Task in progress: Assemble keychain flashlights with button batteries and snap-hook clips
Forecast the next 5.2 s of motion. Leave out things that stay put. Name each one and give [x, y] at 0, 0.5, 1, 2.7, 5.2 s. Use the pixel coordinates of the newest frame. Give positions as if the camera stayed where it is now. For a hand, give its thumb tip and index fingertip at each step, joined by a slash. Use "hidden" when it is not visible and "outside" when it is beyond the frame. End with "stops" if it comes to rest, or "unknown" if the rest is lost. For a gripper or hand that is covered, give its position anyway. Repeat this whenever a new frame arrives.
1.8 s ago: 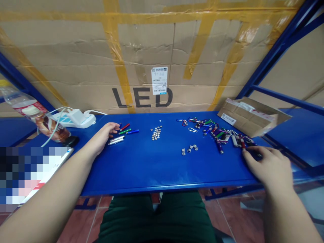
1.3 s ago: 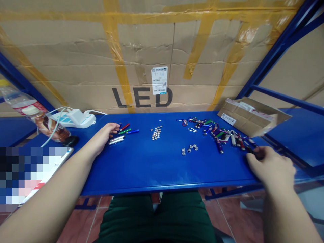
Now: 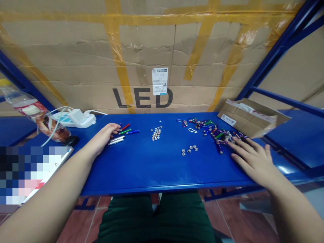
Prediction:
pile of assembled keychain flashlights: [229, 138] [230, 140] [231, 137] [219, 134] [235, 139]
left hand: [117, 125]/[120, 127] [118, 126]/[120, 127] [120, 127]/[121, 128] [123, 129]/[122, 130] unknown
right hand: [233, 152]/[227, 143] [229, 158]/[223, 150] [221, 150]/[221, 152] [222, 140]/[225, 142] [206, 142]/[204, 143]

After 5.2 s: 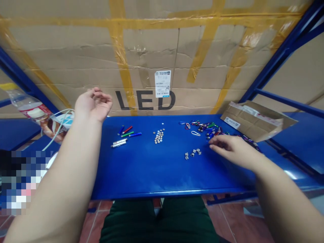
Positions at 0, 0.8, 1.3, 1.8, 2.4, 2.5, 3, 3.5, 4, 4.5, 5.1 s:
blue flashlight barrel: [122, 130] [122, 125] [122, 127] [127, 124] [135, 126] [136, 126] [142, 128] [136, 122] [135, 121] [140, 125] [149, 136]
blue snap-hook clip: [182, 123] [182, 123] [179, 126] hidden hidden hidden [173, 135] [173, 134] [180, 132] hidden hidden
right hand: [210, 145]/[208, 146] [187, 124]/[185, 122] [181, 129]/[177, 127] [179, 132]/[176, 132] [179, 134]/[176, 133] [178, 133]/[176, 133] [175, 134]/[174, 135] [175, 135]/[173, 135] [182, 133]/[180, 133] [168, 133]/[162, 129] [169, 138]/[170, 139]

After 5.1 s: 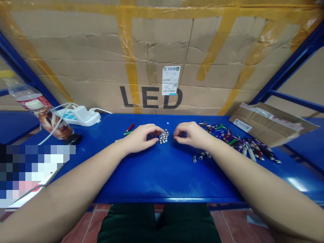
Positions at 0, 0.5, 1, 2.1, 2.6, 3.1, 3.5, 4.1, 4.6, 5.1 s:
button battery: [175, 137] [168, 137] [167, 137] hidden hidden hidden hidden hidden hidden hidden
button battery: hidden hidden hidden [167, 132] [175, 139] [166, 140] [166, 139] hidden hidden hidden
button battery: hidden hidden hidden hidden hidden hidden hidden [168, 141] [168, 154] [169, 174]
left hand: [158, 138]/[165, 133] [161, 142]/[167, 138] [162, 142]/[166, 139] [157, 137]/[158, 134] [156, 139]/[158, 135] [159, 143]/[164, 140] [159, 142]/[164, 141] [154, 139]/[156, 136] stops
right hand: [176, 138]/[177, 139] [170, 138]/[171, 141] [169, 139]/[168, 141] [173, 136]/[167, 134] [179, 141]/[177, 141] [168, 140]/[174, 143] [168, 142]/[172, 146] [173, 144]/[167, 143] [173, 160]/[168, 158] [176, 194]/[167, 177]

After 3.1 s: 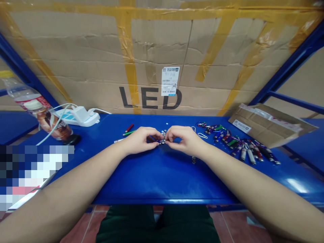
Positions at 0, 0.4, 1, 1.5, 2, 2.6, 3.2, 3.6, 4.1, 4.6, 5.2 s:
blue flashlight barrel: [155, 140] [156, 140] [151, 135] [150, 135] [150, 137] [152, 139] [152, 142] [152, 141] [154, 141] [160, 143] [160, 145]
silver flashlight end cap: hidden hidden hidden hidden hidden hidden hidden hidden [195, 158] [176, 143] [167, 144]
button battery: hidden hidden [167, 142] [167, 154] [168, 176] [176, 179] [158, 144] [158, 143] hidden hidden hidden
left hand: [158, 143]/[163, 141] [158, 143]/[163, 141] [153, 139]/[156, 137] [152, 139]/[154, 137] [152, 140]/[155, 139] [153, 144]/[156, 140] [155, 148]/[159, 144] [156, 149]/[158, 143] [157, 149]/[159, 144] [165, 151]/[166, 146] [166, 149]/[167, 149]
right hand: [167, 141]/[173, 144] [167, 143]/[171, 147] [172, 145]/[166, 144] [172, 161]/[168, 159] [175, 195]/[166, 178] [178, 183]/[174, 185] [160, 146]/[159, 147] [165, 150]/[156, 146] [199, 155]/[197, 154] [180, 144]/[179, 145] [170, 145]/[169, 146]

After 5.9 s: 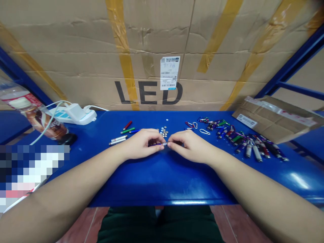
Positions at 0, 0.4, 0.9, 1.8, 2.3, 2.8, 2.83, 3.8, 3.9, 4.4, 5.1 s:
blue flashlight barrel: [159, 143] [159, 142] [159, 140] [159, 139] [160, 138] [164, 140] [164, 140] [148, 118] [145, 118] [158, 133] [158, 133]
blue snap-hook clip: [189, 128] [189, 128] [189, 128] hidden hidden hidden hidden hidden hidden [166, 125] [166, 125]
silver flashlight end cap: [167, 144] [168, 142] [168, 140] [166, 139] [166, 138] [167, 140] [167, 140] [150, 115] [147, 113] [164, 132] [163, 132]
left hand: [165, 147]/[165, 146] [164, 144]/[166, 142] [165, 142]/[166, 141] [165, 141]/[166, 140] [164, 141]/[167, 139] [165, 142]/[166, 142] [165, 142]/[166, 142] [150, 117]/[153, 119] [150, 116]/[151, 117] [168, 137]/[165, 133] [168, 135]/[162, 133]
right hand: [169, 144]/[173, 151] [168, 142]/[172, 148] [167, 134]/[171, 146] [168, 140]/[171, 145] [166, 139]/[170, 144] [164, 137]/[172, 144] [164, 137]/[172, 144] [189, 131]/[187, 131] [185, 128]/[182, 124] [167, 126]/[170, 123] [167, 127]/[172, 126]

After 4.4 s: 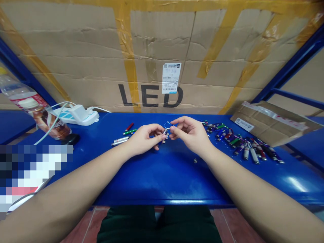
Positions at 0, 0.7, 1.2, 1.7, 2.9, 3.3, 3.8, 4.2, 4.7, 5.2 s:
blue flashlight barrel: [160, 134] [160, 134] [159, 134] [159, 135] [159, 134] [158, 134] [158, 135] [159, 137] [206, 118] [210, 124]
blue snap-hook clip: [169, 126] [168, 127] [167, 127] [167, 128] [167, 129] [166, 130] [171, 131] [171, 136] [218, 104] [218, 112]
silver flashlight end cap: [166, 133] [165, 133] [165, 133] [164, 134] [164, 133] [163, 133] [165, 135] [165, 137] [210, 111] [213, 118]
left hand: [170, 138]/[166, 135] [170, 136]/[164, 134] [169, 136]/[163, 135] [168, 137]/[163, 136] [168, 138]/[163, 136] [169, 138]/[162, 135] [165, 137]/[164, 136] [165, 141]/[168, 137] [163, 145]/[168, 139] [163, 145]/[166, 141]
right hand: [169, 128]/[172, 125] [169, 128]/[173, 128] [169, 129]/[174, 129] [167, 131]/[173, 131] [168, 131]/[173, 129] [166, 133]/[173, 132] [172, 131]/[174, 130] [170, 141]/[169, 136] [215, 104]/[220, 105] [213, 112]/[218, 113]

